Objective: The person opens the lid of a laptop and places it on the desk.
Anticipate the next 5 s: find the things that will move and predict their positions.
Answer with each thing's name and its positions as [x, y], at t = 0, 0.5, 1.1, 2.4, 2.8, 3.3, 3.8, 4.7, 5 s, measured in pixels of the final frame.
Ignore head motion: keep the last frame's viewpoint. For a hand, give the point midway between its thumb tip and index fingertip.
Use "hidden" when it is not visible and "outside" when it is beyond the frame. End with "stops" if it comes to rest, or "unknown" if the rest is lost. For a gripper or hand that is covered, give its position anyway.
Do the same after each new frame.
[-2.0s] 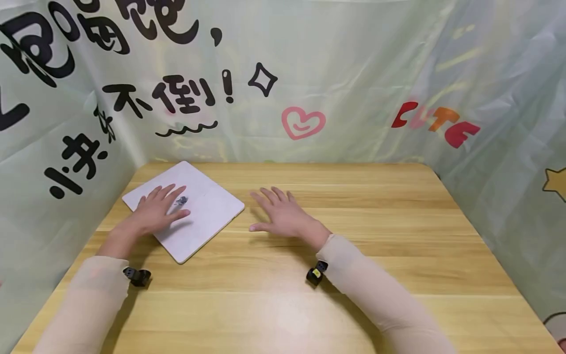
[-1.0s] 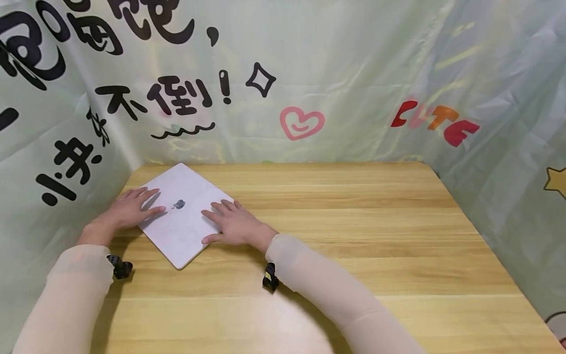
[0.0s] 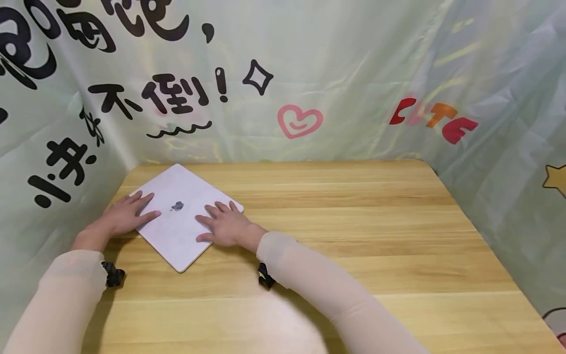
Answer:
silver laptop: [180, 213] [184, 217] [192, 222] [206, 230] [209, 231] [213, 234] [218, 238] [228, 243] [231, 244]
left hand: [157, 203] [159, 209] [165, 220] [180, 234] [180, 233] [182, 241] [188, 248] unknown
right hand: [199, 227] [204, 232] [215, 237] [206, 266] unknown

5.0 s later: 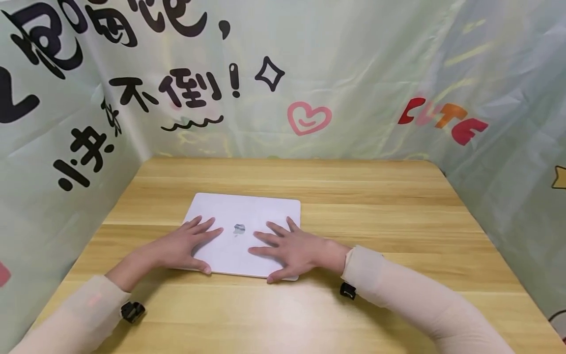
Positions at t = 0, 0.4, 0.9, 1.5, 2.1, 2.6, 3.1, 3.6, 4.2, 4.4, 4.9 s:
silver laptop: [239, 235] [246, 236] [260, 236] [278, 237] [298, 236] [299, 236] [299, 236] [299, 235] stops

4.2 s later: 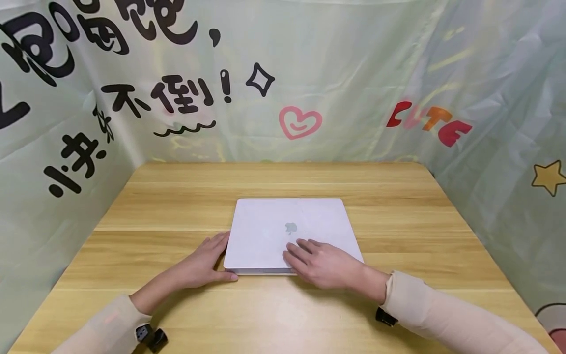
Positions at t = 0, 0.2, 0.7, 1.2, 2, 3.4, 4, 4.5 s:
right hand: [294, 262] [297, 260] [301, 255] [300, 252] [300, 242] [301, 219] [302, 206] [301, 198]

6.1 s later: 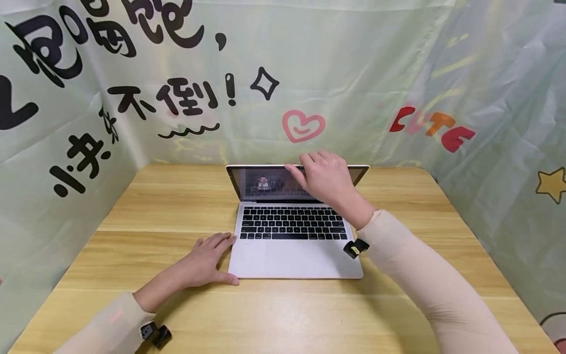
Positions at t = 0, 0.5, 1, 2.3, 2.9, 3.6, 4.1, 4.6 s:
silver laptop: [295, 221] [295, 217] [295, 213] [295, 208] stops
right hand: [304, 171] [303, 162] [302, 153] [295, 133] stops

